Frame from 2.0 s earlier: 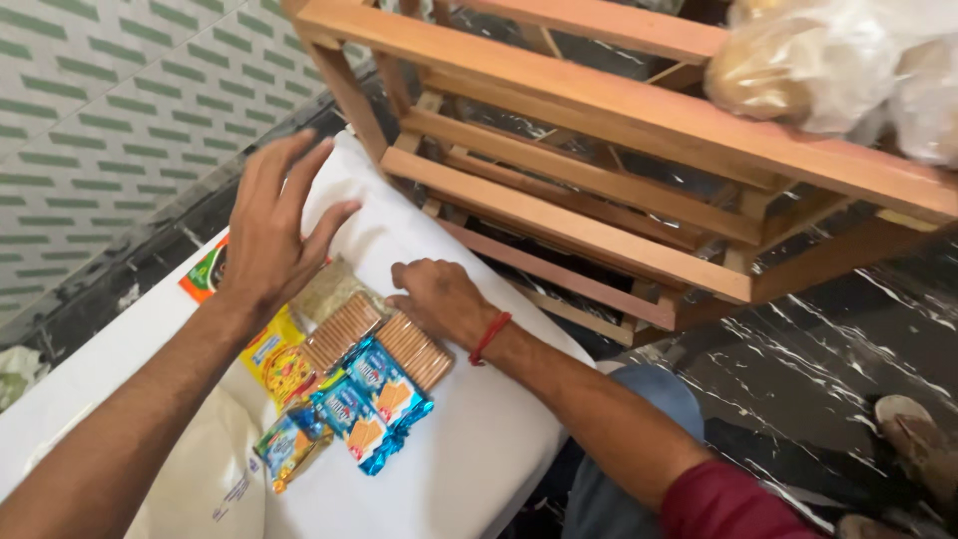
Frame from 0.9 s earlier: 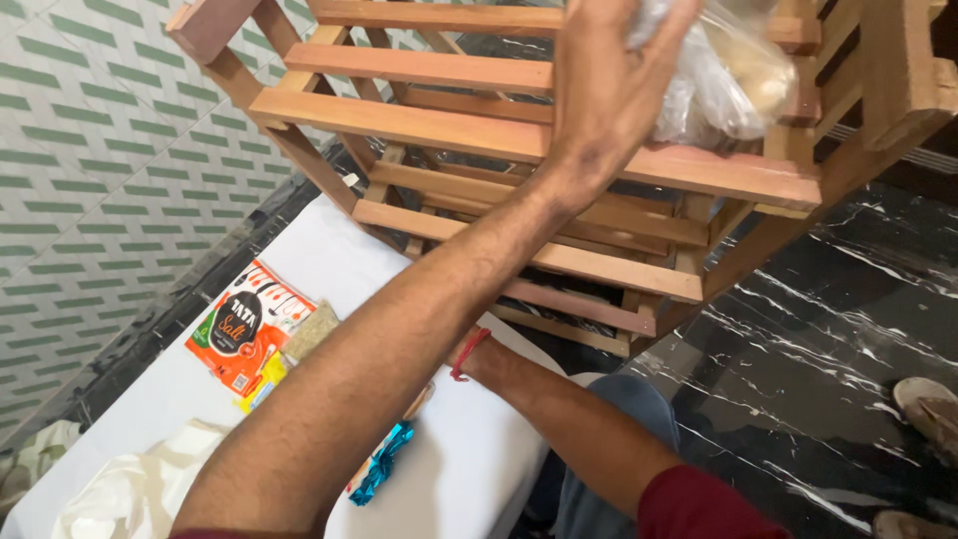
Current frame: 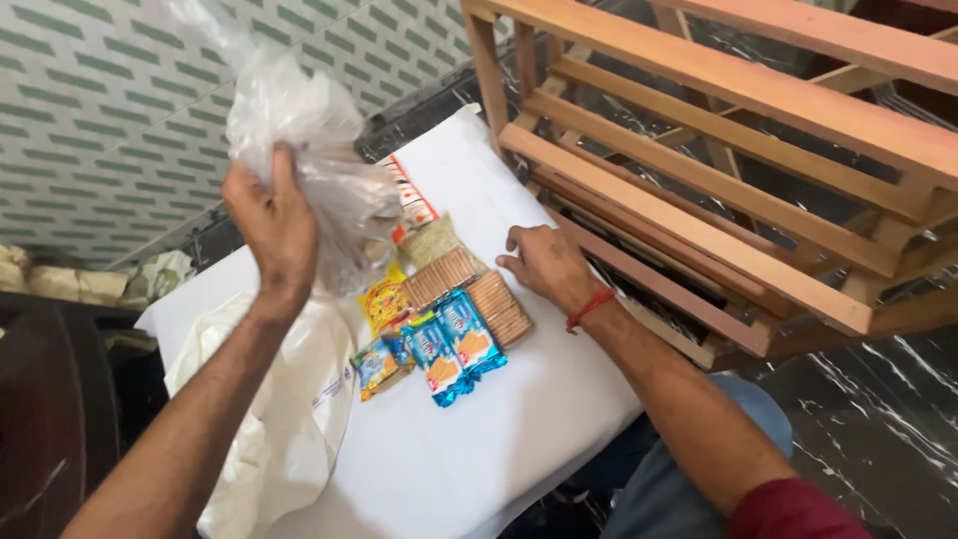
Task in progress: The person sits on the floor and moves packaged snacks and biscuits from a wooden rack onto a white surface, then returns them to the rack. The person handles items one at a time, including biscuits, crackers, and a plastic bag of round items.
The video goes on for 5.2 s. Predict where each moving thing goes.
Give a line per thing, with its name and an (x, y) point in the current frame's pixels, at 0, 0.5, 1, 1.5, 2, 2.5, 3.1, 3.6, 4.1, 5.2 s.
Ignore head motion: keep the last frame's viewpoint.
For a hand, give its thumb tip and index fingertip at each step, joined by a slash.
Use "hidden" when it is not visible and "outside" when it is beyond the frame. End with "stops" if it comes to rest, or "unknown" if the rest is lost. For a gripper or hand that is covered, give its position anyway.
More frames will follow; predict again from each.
clear plastic bag of potatoes: (322, 180) (291, 258) (282, 262) (282, 262) (282, 262) (282, 262) (281, 269) (266, 258) (346, 230) outside
left hand: (280, 143)/(291, 139) (275, 243)/(256, 238) (316, 299)/(250, 268) (410, 422)/(388, 383) (427, 432)/(413, 396) (418, 437)/(418, 399) (431, 431)/(437, 396) (438, 426)/(445, 393) (438, 430)/(436, 408) (452, 427)/(453, 405)
right hand: (499, 262)/(514, 250) (498, 263)/(513, 252) (502, 260)/(515, 250) (500, 250)/(514, 253) (463, 261)/(452, 248) (287, 313)/(282, 210) (314, 268)/(319, 254) (299, 238)/(293, 238) (396, 189)/(382, 149) outside

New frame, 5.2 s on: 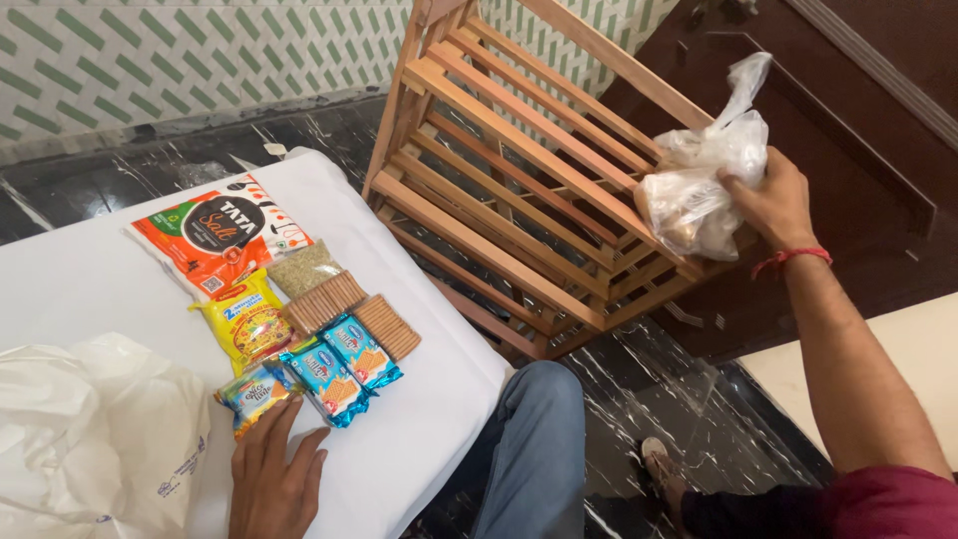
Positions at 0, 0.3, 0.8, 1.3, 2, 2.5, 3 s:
clear plastic bag of potatoes: (700, 187) (691, 193) (684, 195) (660, 241) stops
orange Tata Salt packet: (220, 231) (220, 231) (220, 231) (220, 231) (220, 231) (220, 231) (209, 209)
left hand: (321, 458)/(325, 434) (322, 458)/(324, 434) (325, 458)/(327, 435) (318, 466)/(314, 438) (320, 469)/(313, 437) (266, 247)/(214, 179) (251, 238)/(205, 170)
right hand: (722, 176)/(746, 158) (703, 180)/(737, 121) (675, 198)/(700, 153) (509, 250)/(523, 203) (321, 339)/(343, 273) (309, 345)/(344, 276) (305, 339)/(343, 269)

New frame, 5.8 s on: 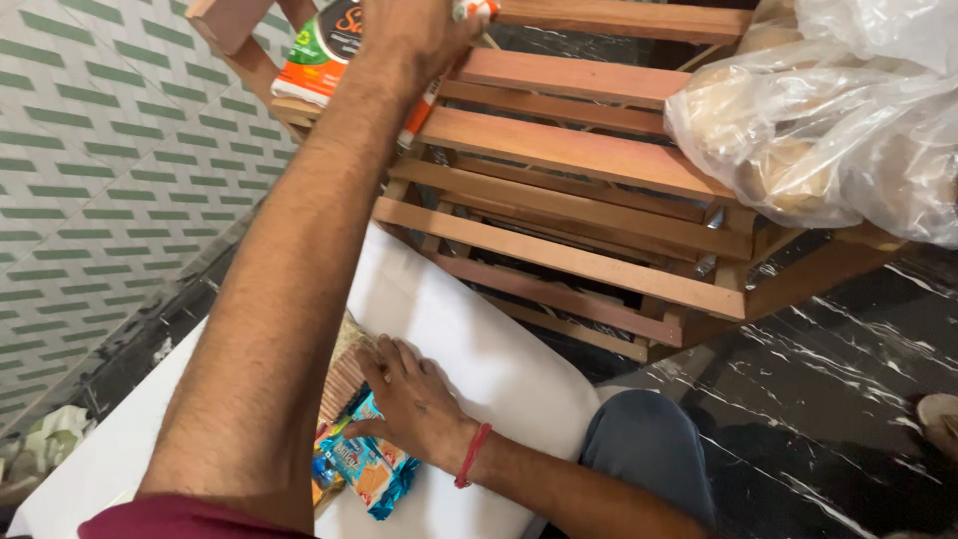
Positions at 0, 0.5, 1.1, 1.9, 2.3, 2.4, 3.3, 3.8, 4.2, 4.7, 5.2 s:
clear pack of brown biscuits: (344, 380) (344, 380) (344, 380) (355, 400) (345, 341) (348, 295) (401, 173) (396, 186) stops
clear pack of brown biscuits: hidden hidden hidden (402, 392) (402, 392) (402, 392) (402, 392) (402, 392) (413, 405) (413, 392) (376, 308)
right hand: (347, 438)/(367, 352) (345, 434)/(370, 346) (356, 433)/(371, 347) (389, 426)/(389, 366) (388, 423)/(399, 356) (386, 419)/(394, 357) (381, 408)/(392, 361) (392, 401)/(399, 347) (400, 426)/(424, 382) (401, 391)/(426, 350) (439, 304)/(420, 318)

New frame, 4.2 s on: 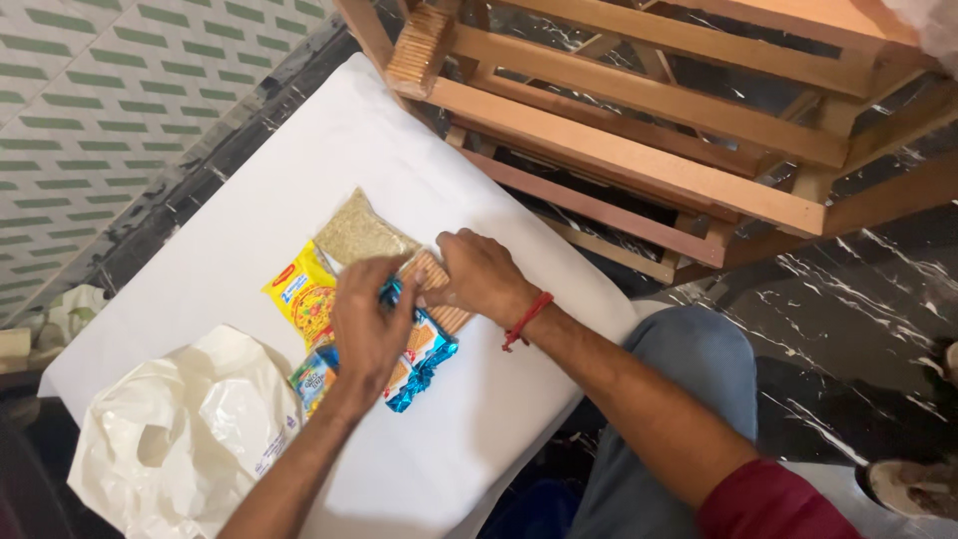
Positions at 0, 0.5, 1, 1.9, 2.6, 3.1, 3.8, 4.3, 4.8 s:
clear pack of brown biscuits: (436, 290) (438, 274) (400, 177) (470, 45) (466, 44) (466, 51) (467, 54) stops
left hand: (418, 275)/(403, 261) (455, 321)/(416, 264) (405, 216)/(378, 166) (487, 112)/(469, 49) (467, 94)/(462, 47) (471, 102)/(464, 55) (465, 106)/(459, 58) (393, 249)/(375, 221) (452, 393)/(381, 323)
right hand: (424, 306)/(449, 264) (426, 270)/(452, 231) (470, 177)/(447, 196) (425, 212)/(414, 225) (429, 213)/(418, 228) (427, 214)/(417, 229) (430, 217)/(419, 230) (413, 257)/(419, 251) (413, 347)/(420, 294)

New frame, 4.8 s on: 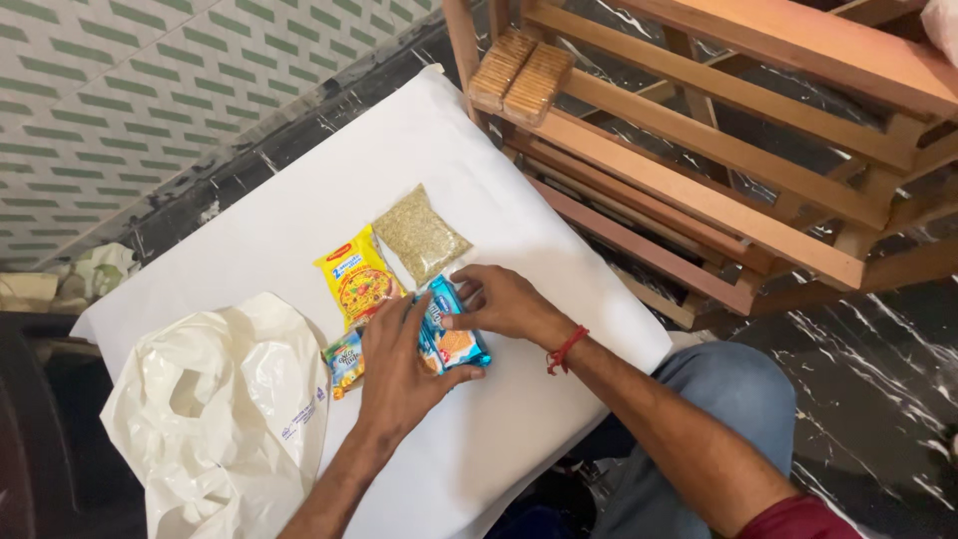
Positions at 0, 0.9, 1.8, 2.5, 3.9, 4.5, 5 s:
blue biscuit packet: (452, 326) (469, 240) (595, 77) (578, 78) (575, 91) stops
blue biscuit packet: (437, 331) (437, 331) (437, 331) (437, 331) (425, 325) (649, 127) (634, 90)
left hand: (479, 375)/(424, 296) (505, 279)/(462, 185) (607, 112)/(610, 61) (595, 123)/(578, 69) (454, 344)/(424, 301) (658, 160)/(671, 108) (649, 120)/(659, 77)
right hand: (445, 327)/(457, 281) (466, 225)/(484, 205) (474, 233)/(468, 239) (480, 231)/(464, 237) (464, 300)/(465, 291) (456, 313)/(463, 285) (454, 304)/(456, 279)

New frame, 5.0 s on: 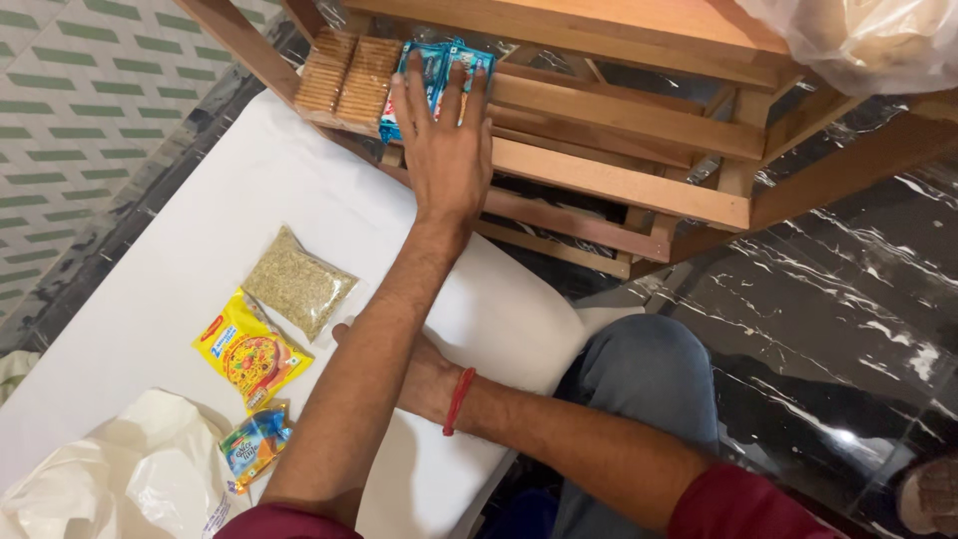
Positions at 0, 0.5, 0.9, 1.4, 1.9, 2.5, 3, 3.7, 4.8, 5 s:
blue biscuit packet: (465, 87) (454, 105) stops
small blue and yellow cookie packet: (256, 445) (256, 445) (256, 445) (292, 444) (335, 410) (452, 126) (518, 91) (490, 99) stops
yellow Maggi noodle packet: (251, 350) (251, 350) (251, 350) (251, 350) (251, 350) (251, 350) (251, 350) (251, 350) (269, 402) (286, 416)
left hand: (488, 117)/(480, 71) (452, 211)/(414, 165) (288, 397)/(222, 384) (303, 446)/(252, 411) (359, 418)/(278, 379) (312, 412)/(225, 418) (310, 410)/(234, 414) (312, 409)/(230, 414) (307, 417)/(233, 416) (324, 433)/(244, 432)
right hand: (349, 368)/(345, 339) (359, 365)/(355, 340) (357, 378)/(359, 357) (349, 387)/(351, 364) (317, 426)/(317, 372) (482, 113)/(477, 77) (539, 77)/(557, 66) (528, 54)/(559, 37) (334, 316)/(341, 298) (309, 389)/(313, 346)

